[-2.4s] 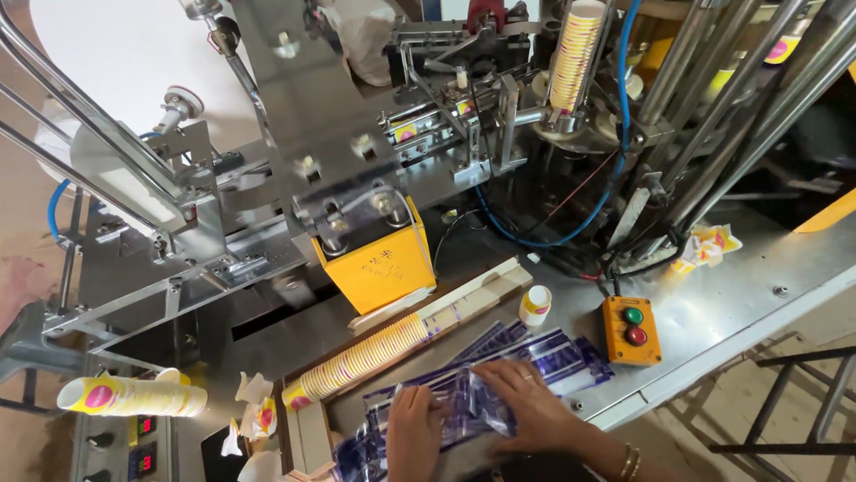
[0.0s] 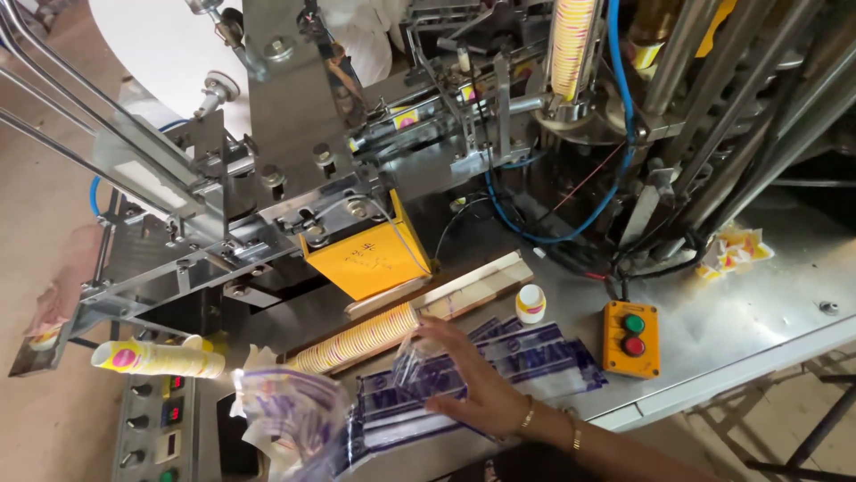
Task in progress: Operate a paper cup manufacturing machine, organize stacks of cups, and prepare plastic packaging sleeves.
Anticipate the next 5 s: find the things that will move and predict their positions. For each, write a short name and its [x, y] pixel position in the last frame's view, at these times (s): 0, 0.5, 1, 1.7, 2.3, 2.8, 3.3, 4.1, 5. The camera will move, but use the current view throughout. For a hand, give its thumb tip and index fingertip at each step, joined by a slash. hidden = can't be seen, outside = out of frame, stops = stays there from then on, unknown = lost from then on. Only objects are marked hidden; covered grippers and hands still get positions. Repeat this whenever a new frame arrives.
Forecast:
clear plastic sleeve with blue print: hidden [398, 423] [431, 402] [423, 455] [454, 452] [448, 460] outside outside outside
right hand: [428, 405]/[420, 336] [488, 421]/[485, 404] [542, 326]/[527, 322] [545, 357]/[541, 389] [603, 425]/[586, 421] [564, 419]/[551, 428] outside outside outside

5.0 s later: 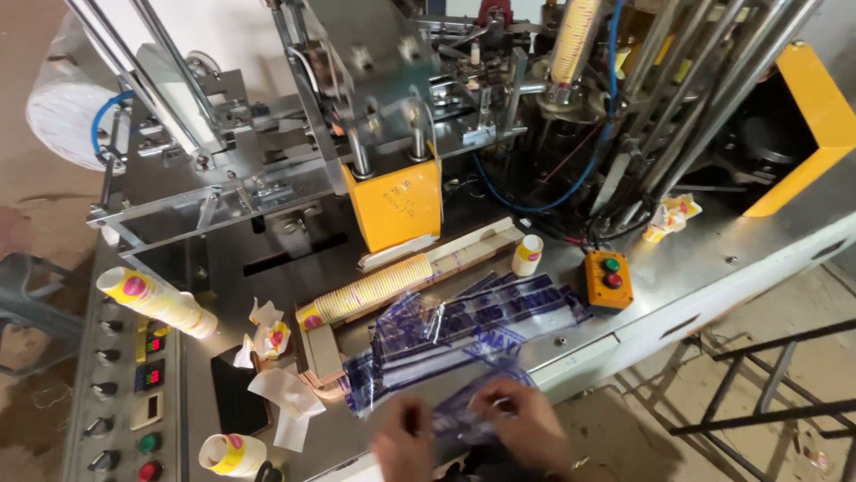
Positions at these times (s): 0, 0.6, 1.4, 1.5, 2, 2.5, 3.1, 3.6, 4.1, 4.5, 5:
clear plastic sleeve with blue print: [468, 402] [460, 360] [457, 334] [449, 347] [492, 344] [467, 341] [389, 312] [407, 352] outside outside outside
long stack of yellow paper cups: [365, 292] [365, 292] [377, 292] [383, 303] [389, 382] [426, 420] [433, 431] [440, 419] outside outside outside
left hand: [432, 409]/[427, 411] [336, 340]/[330, 317] [307, 320]/[307, 293] [309, 310]/[308, 289] [347, 306]/[344, 283] [382, 324]/[381, 291] [400, 358]/[389, 321] [406, 440]/[395, 429] outside outside outside
right hand: [485, 409]/[482, 403] [479, 276]/[472, 277] [463, 295]/[466, 293] [471, 304]/[473, 307] [493, 323]/[488, 313] [442, 281]/[433, 273] [432, 323]/[422, 316] [488, 421]/[483, 431] outside outside/[518, 481] outside

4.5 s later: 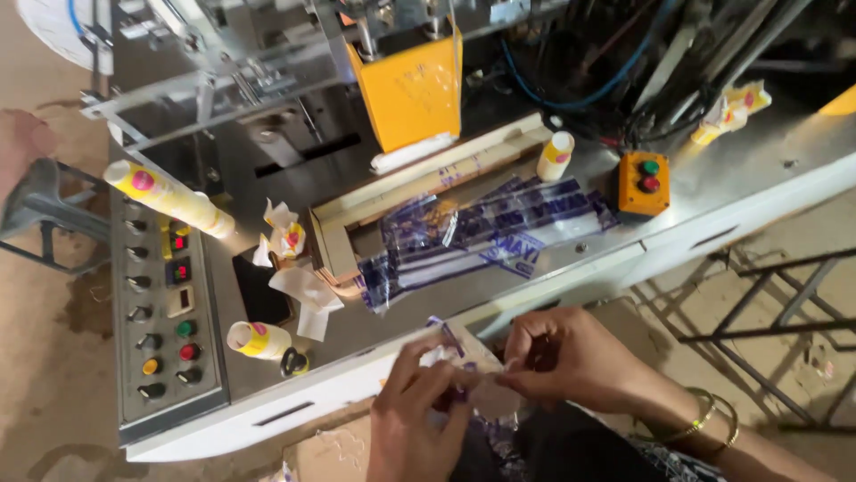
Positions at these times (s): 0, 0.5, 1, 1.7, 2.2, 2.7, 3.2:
clear plastic sleeve with blue print: [479, 391] [473, 381] [472, 381] [473, 379] [451, 384] [464, 356] [467, 346]
long stack of yellow paper cups: [490, 398] [479, 381] [478, 378] [477, 374] [465, 382] hidden hidden
left hand: [460, 389]/[469, 373] [448, 395]/[452, 373] [451, 395]/[457, 384] [449, 399]/[455, 375] [426, 381]/[441, 409] [455, 371]/[464, 361] [464, 359]/[471, 350]
right hand: [500, 372]/[520, 368] [503, 371]/[514, 371] [494, 376]/[500, 375] [493, 369]/[501, 371] [487, 392]/[491, 383] [467, 385]/[465, 375] [469, 348]/[475, 347]

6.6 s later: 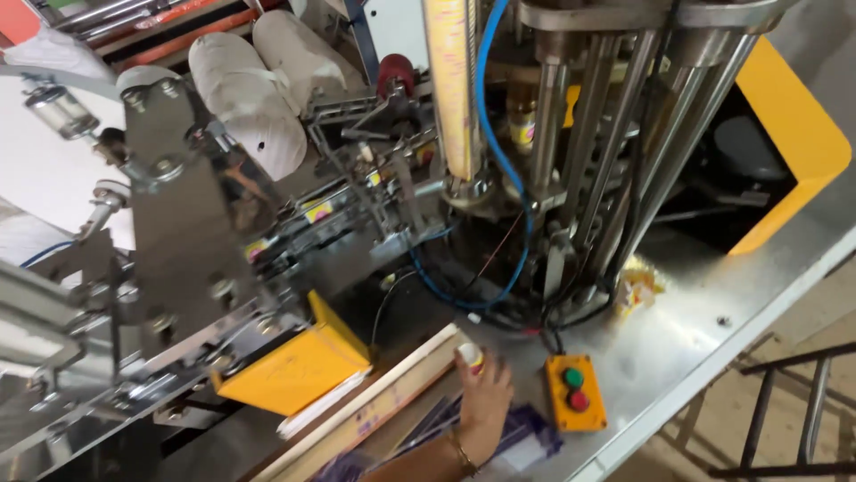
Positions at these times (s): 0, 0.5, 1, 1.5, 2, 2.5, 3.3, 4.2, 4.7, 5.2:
short stack of yellow paper cups: [471, 359] [397, 381] [323, 439] outside outside stops
long stack of yellow paper cups: [455, 87] [455, 87] [455, 87] [455, 87] [455, 87] [455, 87] [456, 59] [460, 5] [370, 431] [349, 445]
left hand: [498, 396]/[508, 376] [435, 394]/[442, 365] outside/[286, 458] outside outside outside [466, 110]/[412, 61] [439, 108]/[419, 38] [330, 467]/[335, 432] outside/[303, 446]

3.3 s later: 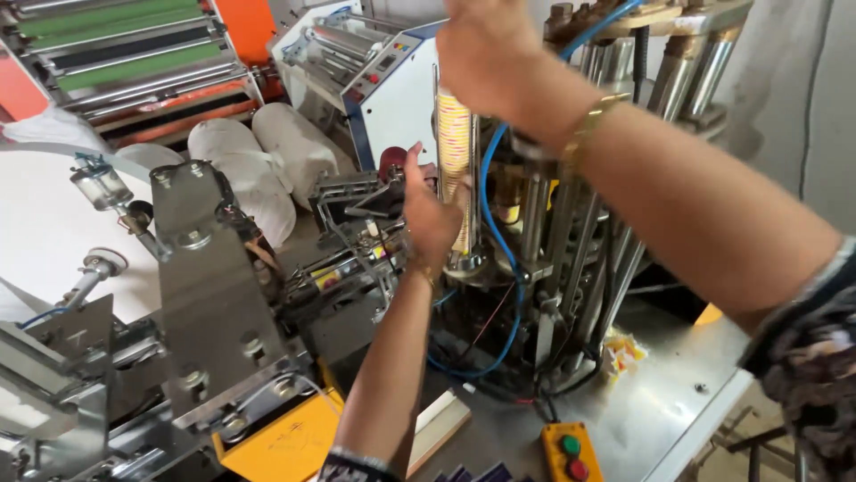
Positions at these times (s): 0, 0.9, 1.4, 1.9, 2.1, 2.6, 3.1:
long stack of yellow paper cups: [456, 147] [468, 114] outside outside outside outside outside
left hand: [465, 187]/[423, 149] [453, 186]/[443, 138] outside outside outside outside/[347, 471] outside

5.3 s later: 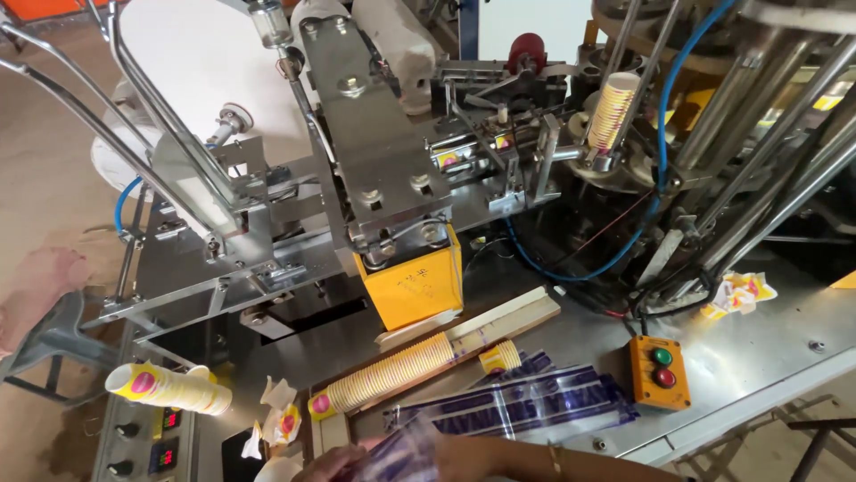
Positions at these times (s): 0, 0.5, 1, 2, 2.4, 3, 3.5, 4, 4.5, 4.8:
clear plastic sleeve with blue print: [399, 453] [415, 455] [430, 457] [532, 481] outside outside outside outside outside outside

